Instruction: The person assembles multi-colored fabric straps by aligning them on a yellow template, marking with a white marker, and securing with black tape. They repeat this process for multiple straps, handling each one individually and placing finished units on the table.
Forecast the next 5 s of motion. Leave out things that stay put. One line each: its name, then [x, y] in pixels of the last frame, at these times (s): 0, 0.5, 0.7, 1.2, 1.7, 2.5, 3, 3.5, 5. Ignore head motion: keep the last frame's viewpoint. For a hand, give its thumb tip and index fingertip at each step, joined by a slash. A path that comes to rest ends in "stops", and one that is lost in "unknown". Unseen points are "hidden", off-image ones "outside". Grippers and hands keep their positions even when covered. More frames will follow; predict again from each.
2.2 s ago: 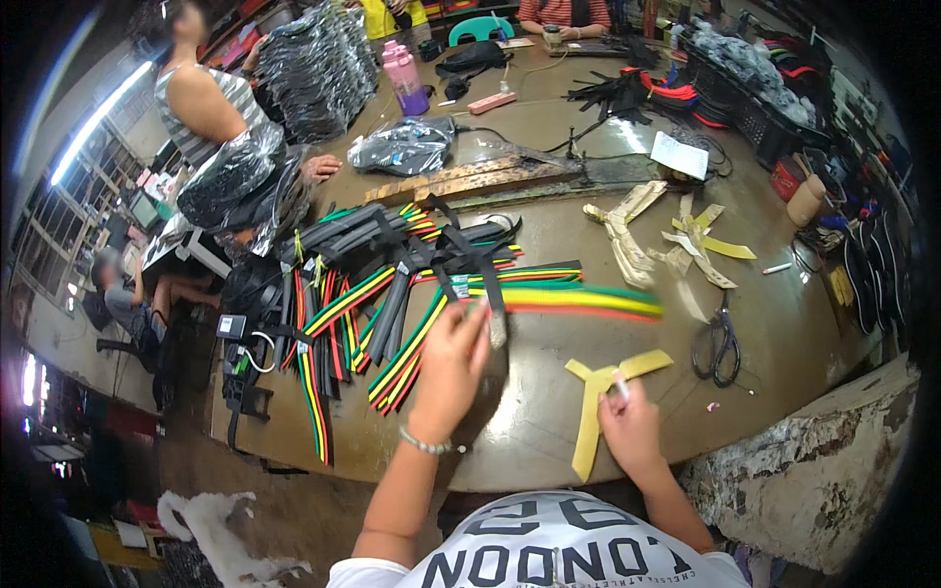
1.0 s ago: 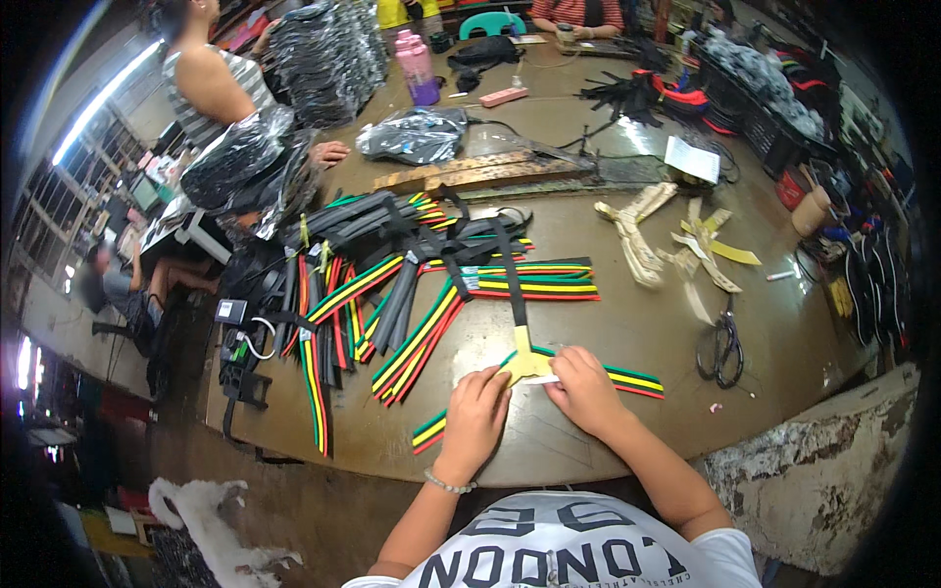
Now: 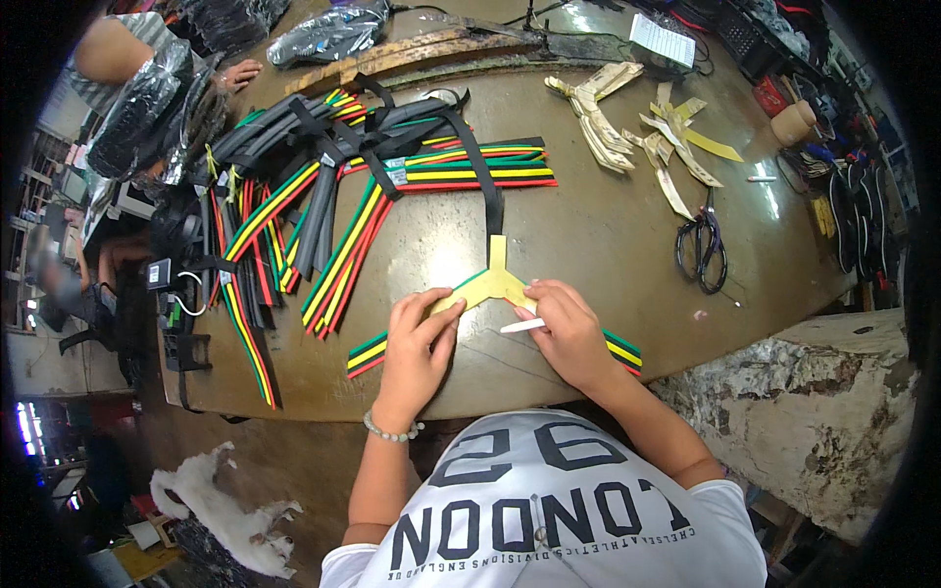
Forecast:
yellow Y-shaped template: [497, 281] [488, 284] [488, 284] [485, 273] [477, 280] [481, 281] [485, 279] [480, 282] [492, 278]
white marker: [522, 325] [516, 339] [519, 334] [609, 287] [593, 332] [522, 236] [497, 223] [494, 233] [400, 331]
left hand: [452, 326]/[461, 304] [445, 330]/[448, 310] [444, 330]/[447, 312] [523, 312]/[490, 275] [557, 325]/[492, 270] [560, 328]/[494, 280] [563, 326]/[498, 279] [561, 325]/[497, 265] [494, 375]/[467, 327]
right hand: [527, 321]/[532, 304] [514, 320]/[531, 317] [511, 318]/[535, 315] [602, 291]/[604, 295] [583, 334]/[587, 319] [508, 248]/[505, 238] [483, 233]/[486, 230] [488, 241]/[477, 225] [394, 338]/[409, 334]

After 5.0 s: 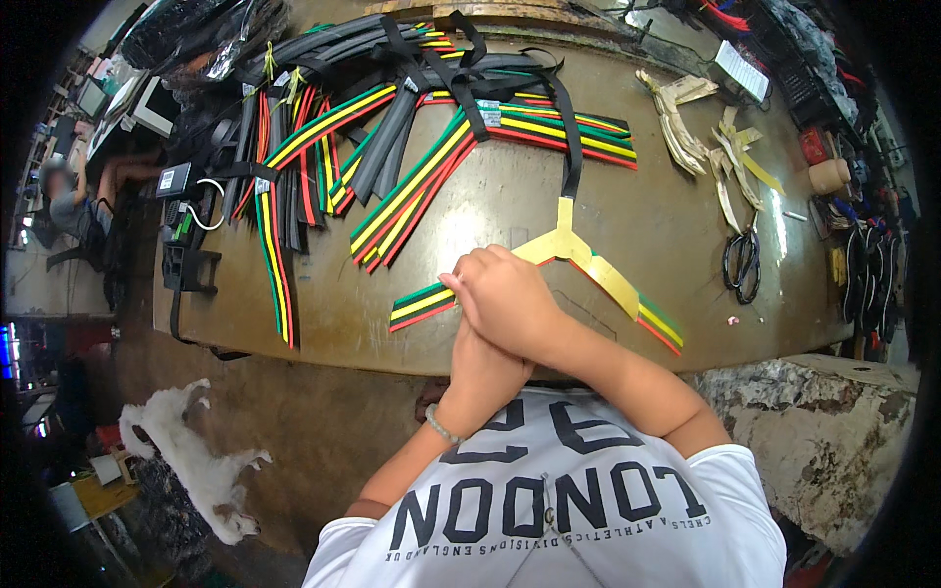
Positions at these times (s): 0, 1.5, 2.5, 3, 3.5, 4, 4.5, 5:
yellow Y-shaped template: [563, 243] [640, 196] [632, 213] [632, 213] [632, 213] [568, 229] [533, 286] [532, 309]
white marker: [456, 279] [665, 276] hidden hidden hidden [624, 217] [584, 239] [577, 295]
striped strap with black tab: [563, 244] [314, 106] [259, 173] stops
striped strap with black tab: [479, 116] [479, 116] [479, 116] [479, 116] [479, 116] [465, 122] [485, 128] [537, 199]
left hand: [542, 343]/[522, 289] [280, 153]/[280, 132] unknown
right hand: [450, 286]/[464, 284] [644, 264]/[632, 273] unknown

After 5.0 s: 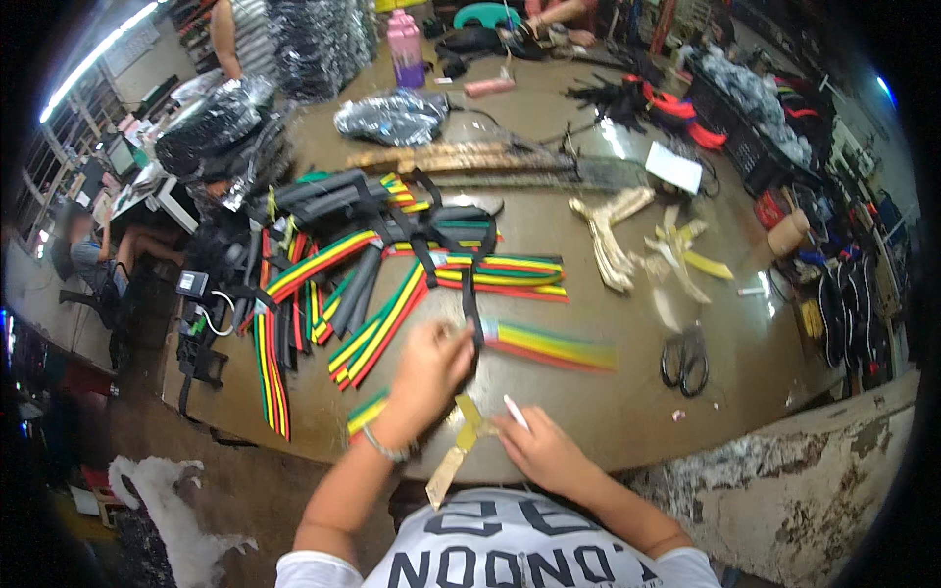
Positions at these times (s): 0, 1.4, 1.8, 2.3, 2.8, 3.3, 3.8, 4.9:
yellow Y-shaped template: [475, 425] [476, 368] [477, 363] [472, 361] [469, 362] [473, 362] stops
white marker: [516, 412] [505, 369] [511, 364] [575, 400] [574, 407] [504, 324] [490, 319] [418, 386]
striped strap with black tab: [475, 334] [476, 364] stops
left hand: [466, 352]/[470, 327] [456, 400]/[459, 380] [480, 395]/[476, 376] [539, 404]/[478, 354] [540, 402]/[479, 359] [546, 407]/[485, 357] [548, 405]/[488, 351] [468, 429]/[446, 398]
right hand: [506, 441]/[496, 421] [495, 394]/[506, 379] [499, 391]/[506, 372] [578, 388]/[574, 399] [564, 401]/[568, 407] [502, 332]/[498, 327] [484, 330]/[482, 324] [412, 391]/[418, 387]

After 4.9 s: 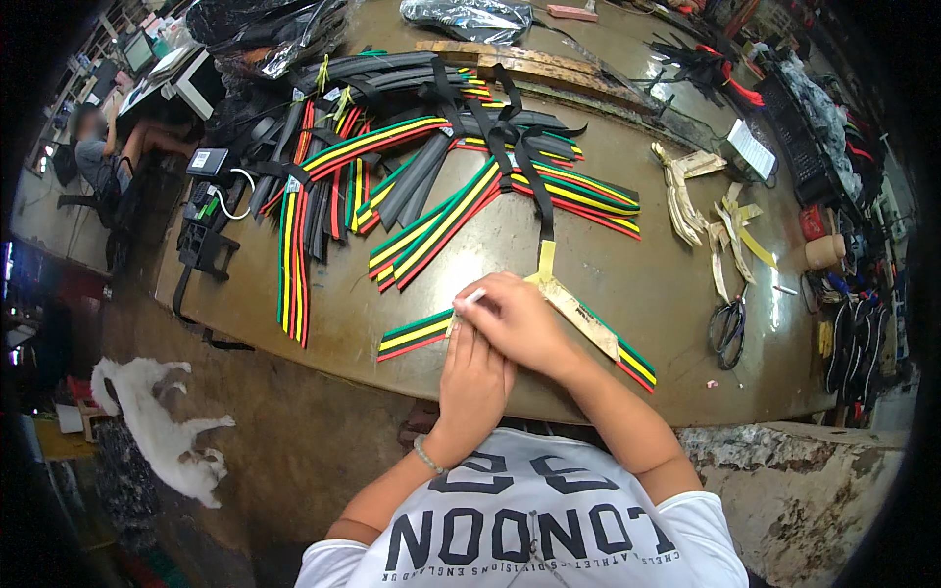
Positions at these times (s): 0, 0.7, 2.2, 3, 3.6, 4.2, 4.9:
yellow Y-shaped template: [544, 282] [537, 287] [638, 284] [613, 284] [571, 372] [537, 334] [536, 302]
white marker: [472, 298] [437, 348] [649, 324] [607, 327] [645, 396] [594, 344] [555, 340]
striped strap with black tab: [544, 284] [544, 284] [396, 43] [290, 173] stops
striped strap with black tab: [504, 162] [504, 162] [504, 162] [500, 162] [547, 292] stops
left hand: [514, 355]/[496, 317] [503, 370]/[493, 332] [343, 79]/[353, 72] [504, 178]/[493, 150] [545, 314]/[552, 284] [533, 289]/[530, 228] [510, 329]/[522, 305]
right hand: [466, 303]/[469, 299] [441, 354]/[441, 345] [637, 312]/[637, 327] [585, 326]/[619, 319] [616, 385]/[613, 374] [577, 340]/[574, 333] [551, 337]/[561, 316]

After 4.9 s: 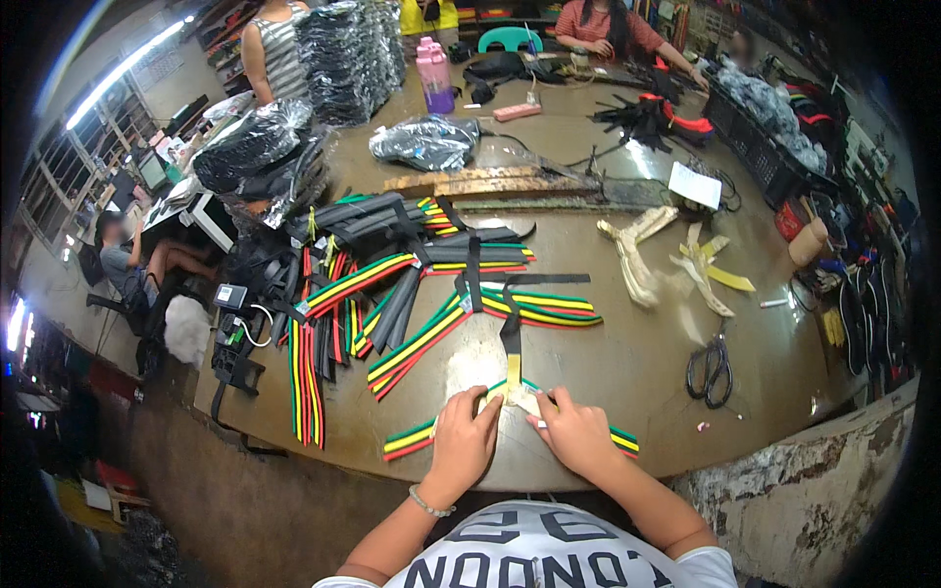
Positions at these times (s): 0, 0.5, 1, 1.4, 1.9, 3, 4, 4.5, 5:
white marker: [537, 422] [549, 422] [550, 430] [549, 429] [615, 446] [526, 359] hidden hidden hidden
left hand: [493, 419]/[499, 397] [489, 420]/[496, 400] [492, 426]/[510, 400] [521, 422]/[515, 396] [579, 440]/[525, 386] [581, 440]/[532, 396] [573, 434]/[531, 383] [478, 424]/[490, 405] [529, 469]/[482, 414]
right hand: [533, 421]/[540, 400] [536, 417]/[543, 395] [540, 432]/[550, 401] [548, 422]/[552, 407] [605, 437]/[604, 435] [537, 361]/[533, 354] [524, 371]/[534, 367] stops

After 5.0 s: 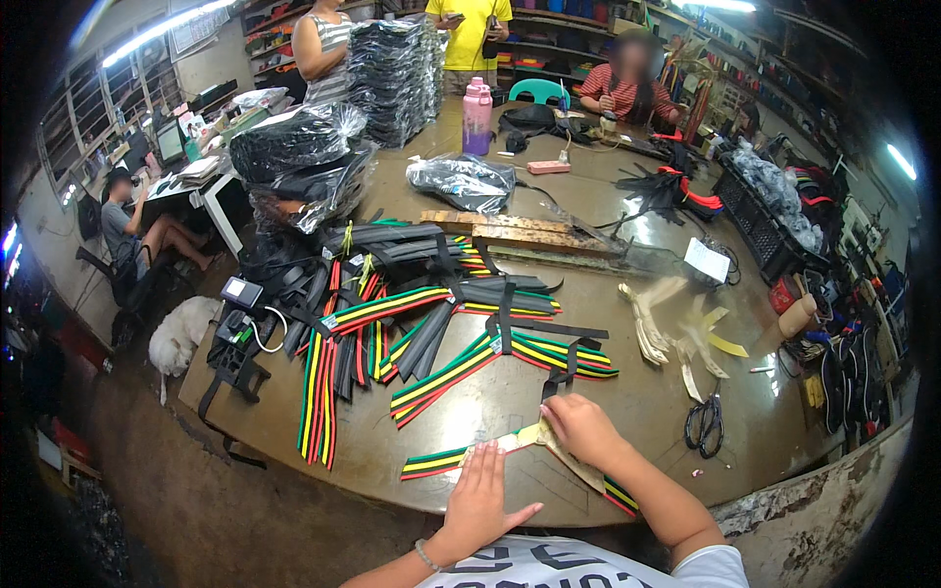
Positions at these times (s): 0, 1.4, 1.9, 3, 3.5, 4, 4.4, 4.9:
yellow Y-shaped template: [535, 434] [546, 428] [511, 438] [596, 431] [556, 467] [515, 405] stops
white marker: hidden [477, 438] [521, 424] [621, 437] hidden hidden hidden hidden
striped strap with black tab: [503, 338] [503, 338] [503, 338] [503, 338] [523, 337] [516, 393] stops
left hand: [537, 506]/[497, 451] [542, 513]/[513, 451] [540, 507]/[505, 454] [305, 325]/[289, 313] [509, 363]/[513, 343] [493, 428]/[491, 412] [483, 429]/[486, 416] [495, 425]/[494, 414]
right hand: [544, 413]/[553, 412] [466, 444]/[475, 445] [518, 429]/[515, 423] [617, 441]/[623, 424] [581, 482]/[586, 465] [534, 426]/[542, 410] stops

